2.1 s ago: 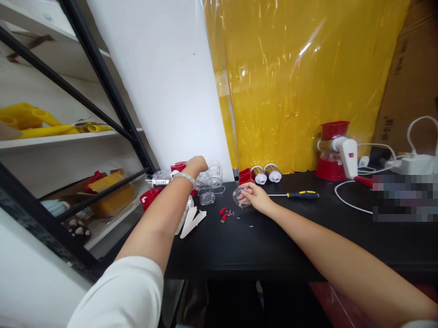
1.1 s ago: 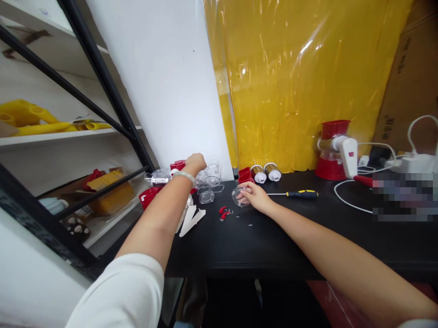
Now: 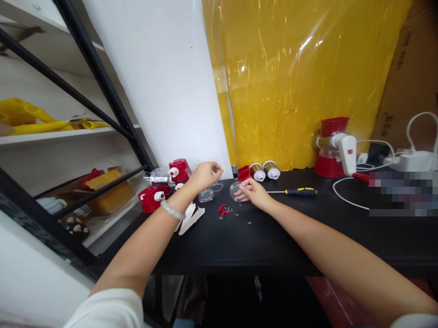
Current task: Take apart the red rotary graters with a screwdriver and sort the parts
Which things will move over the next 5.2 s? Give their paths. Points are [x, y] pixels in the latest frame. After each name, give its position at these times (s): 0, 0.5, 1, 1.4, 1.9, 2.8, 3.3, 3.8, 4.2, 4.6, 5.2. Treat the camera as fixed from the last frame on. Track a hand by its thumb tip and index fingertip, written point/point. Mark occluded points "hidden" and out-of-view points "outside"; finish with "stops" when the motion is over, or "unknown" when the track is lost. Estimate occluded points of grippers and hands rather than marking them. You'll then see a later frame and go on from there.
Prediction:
clear round plastic cover: [237, 191] [223, 193] [205, 193] [207, 195] [210, 194] [209, 192] [208, 191] [202, 195] stops
left hand: [222, 170]/[220, 170] [223, 196]/[218, 192] [203, 195]/[197, 195] [202, 197]/[200, 195] [214, 202]/[204, 199] [217, 197]/[205, 196] [213, 195]/[201, 195] [235, 193]/[230, 199] [233, 197]/[235, 196] [234, 199]/[237, 199] [204, 211]/[202, 205]
right hand: [237, 187]/[243, 187] [235, 190]/[240, 188] [235, 192]/[239, 193] [235, 192]/[238, 194] [235, 193]/[238, 194] [235, 193]/[238, 195] [235, 192]/[238, 195] [234, 193]/[239, 196] [234, 194]/[237, 195] [234, 198]/[238, 197] [236, 198]/[236, 196]

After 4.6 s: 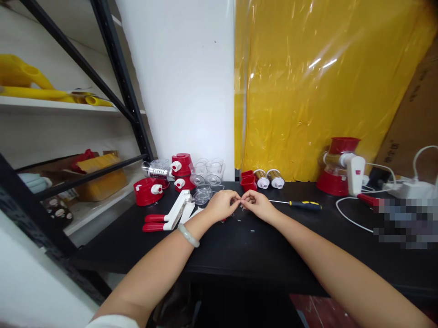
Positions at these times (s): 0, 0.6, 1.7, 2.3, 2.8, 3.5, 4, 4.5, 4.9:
red grater base with white knob: [333, 184] [333, 184] [333, 184] [333, 184] [333, 184] [328, 182] [329, 180] [303, 204] [286, 216]
red food pusher: [344, 146] [344, 146] [344, 146] [344, 146] [344, 146] [341, 145] [348, 140] [330, 145] [305, 161]
white crank handle with red grip: [356, 179] [356, 179] [356, 179] [356, 179] [356, 179] [350, 182] [355, 180] [358, 212] [332, 224]
metal grating drum: [338, 160] [338, 160] [338, 160] [338, 160] [338, 160] [332, 159] [337, 156] [314, 167] [291, 183]
clear plastic grater housing: [334, 164] [334, 164] [334, 164] [334, 164] [334, 164] [330, 162] [335, 159] [317, 171] [296, 183]
left hand: [239, 202]/[241, 203] [205, 211]/[203, 205] [191, 203]/[191, 197] [192, 196]/[195, 192] [226, 199]/[223, 195] [221, 197]/[225, 195] [221, 197]/[226, 194] [227, 198]/[230, 194] [227, 197]/[230, 194]
right hand: [239, 202]/[243, 201] [241, 202]/[241, 200] [239, 203]/[240, 203] [283, 163]/[283, 159] unknown

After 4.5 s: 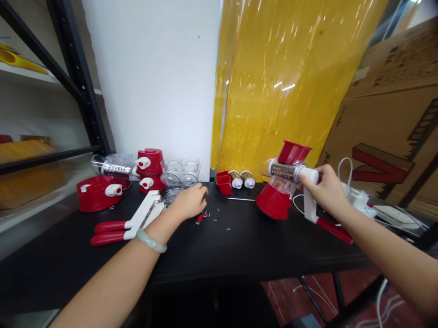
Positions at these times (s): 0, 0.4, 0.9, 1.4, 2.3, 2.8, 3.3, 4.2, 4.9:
red grater base with white knob: [274, 202] [261, 214] [258, 216] [249, 218] stops
red food pusher: [294, 153] [276, 165] [265, 166] [262, 165] [217, 137] [214, 167] [216, 170] [218, 174] [223, 169]
white crank handle with red grip: [311, 207] [295, 217] [282, 222] [284, 189] stops
metal grating drum: [283, 170] [267, 183] [258, 186] [256, 182] stops
clear plastic grater housing: [283, 174] [267, 185] [261, 187] [266, 169] stops
right hand: [300, 176]/[313, 177] [282, 189]/[295, 189] [274, 185]/[287, 191] [266, 166]/[265, 167] [222, 140]/[223, 140] [213, 166]/[213, 162] unknown

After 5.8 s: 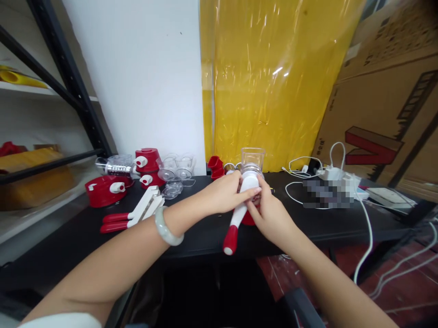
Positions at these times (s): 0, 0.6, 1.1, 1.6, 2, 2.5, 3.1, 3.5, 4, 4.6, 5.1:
red grater base with white knob: [248, 219] [238, 209] [234, 211] stops
white crank handle with red grip: [240, 212] [219, 180] [215, 178] [219, 177] stops
metal grating drum: [251, 172] [247, 178] [240, 179] stops
clear plastic grater housing: [252, 163] [244, 172] [240, 173] stops
left hand: [259, 189]/[246, 188] [229, 181]/[224, 177] [223, 170]/[221, 174] [223, 170]/[223, 176] [220, 169]/[222, 175] stops
right hand: [249, 199]/[257, 177] [269, 178]/[272, 173] [243, 190]/[239, 183] stops

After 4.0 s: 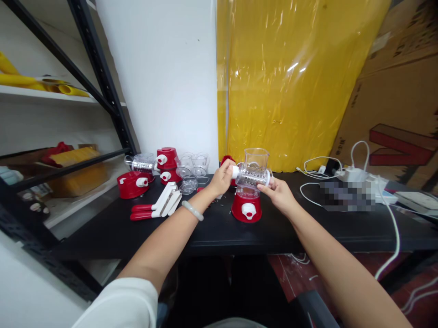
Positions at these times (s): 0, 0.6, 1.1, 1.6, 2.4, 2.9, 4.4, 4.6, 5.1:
white crank handle with red grip: [233, 174] [232, 174] [234, 174] [192, 165] [201, 183] [203, 185] [203, 182] [204, 190] [210, 205]
metal grating drum: [254, 176] [255, 177] [256, 176] [270, 178] [275, 183] [291, 167] [268, 170] stops
clear plastic grater housing: [254, 171] [253, 172] [254, 171] [267, 174] [255, 175] stops
left hand: [233, 166]/[236, 171] [231, 165]/[234, 170] [234, 165]/[236, 171] [198, 148]/[203, 155] [195, 151]/[207, 163] [207, 165]/[203, 166] [215, 168]/[212, 161] [218, 176]/[212, 170] [222, 190]/[220, 188]
right hand: [257, 186]/[255, 181] [257, 186]/[255, 181] [257, 186]/[256, 181] [269, 182]/[268, 176] [289, 178]/[283, 181] [296, 154]/[300, 163] [265, 171]/[267, 166] [269, 161]/[268, 157] [261, 184]/[270, 156]

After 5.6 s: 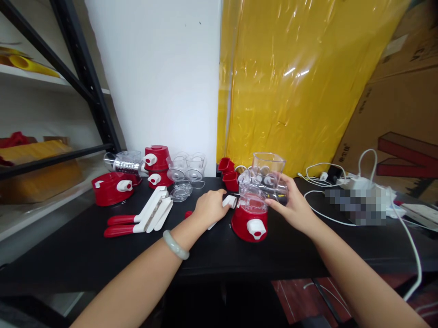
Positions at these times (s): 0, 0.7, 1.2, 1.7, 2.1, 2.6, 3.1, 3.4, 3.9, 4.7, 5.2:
red grater base with white knob: [249, 224] [249, 224] [253, 225] [253, 225] [254, 220] [254, 219] [177, 154] [103, 159] [109, 189] [205, 211] [182, 179]
white crank handle with red grip: [220, 210] [191, 215] stops
clear plastic grater housing: [262, 182] [262, 181] [262, 182] [260, 180] [268, 173] [274, 165] [259, 184] [259, 187] [264, 195] [269, 207] [269, 207]
left hand: [229, 205]/[226, 196] [236, 217]/[238, 212] [247, 224]/[236, 215] [249, 223]/[235, 216] [248, 221]/[237, 212] [259, 222]/[254, 188] [159, 142]/[157, 130] [72, 140]/[90, 147] [58, 168]/[103, 148] [186, 194]/[192, 170] [192, 197]/[165, 176]
right hand: [265, 200]/[273, 174] [266, 200]/[274, 175] [266, 202]/[271, 175] [273, 196]/[263, 170] [279, 183]/[271, 164] [283, 170]/[287, 162] [264, 189]/[268, 177] [264, 192]/[267, 180] [263, 205]/[274, 189] [210, 241]/[216, 199] [189, 210]/[198, 170]

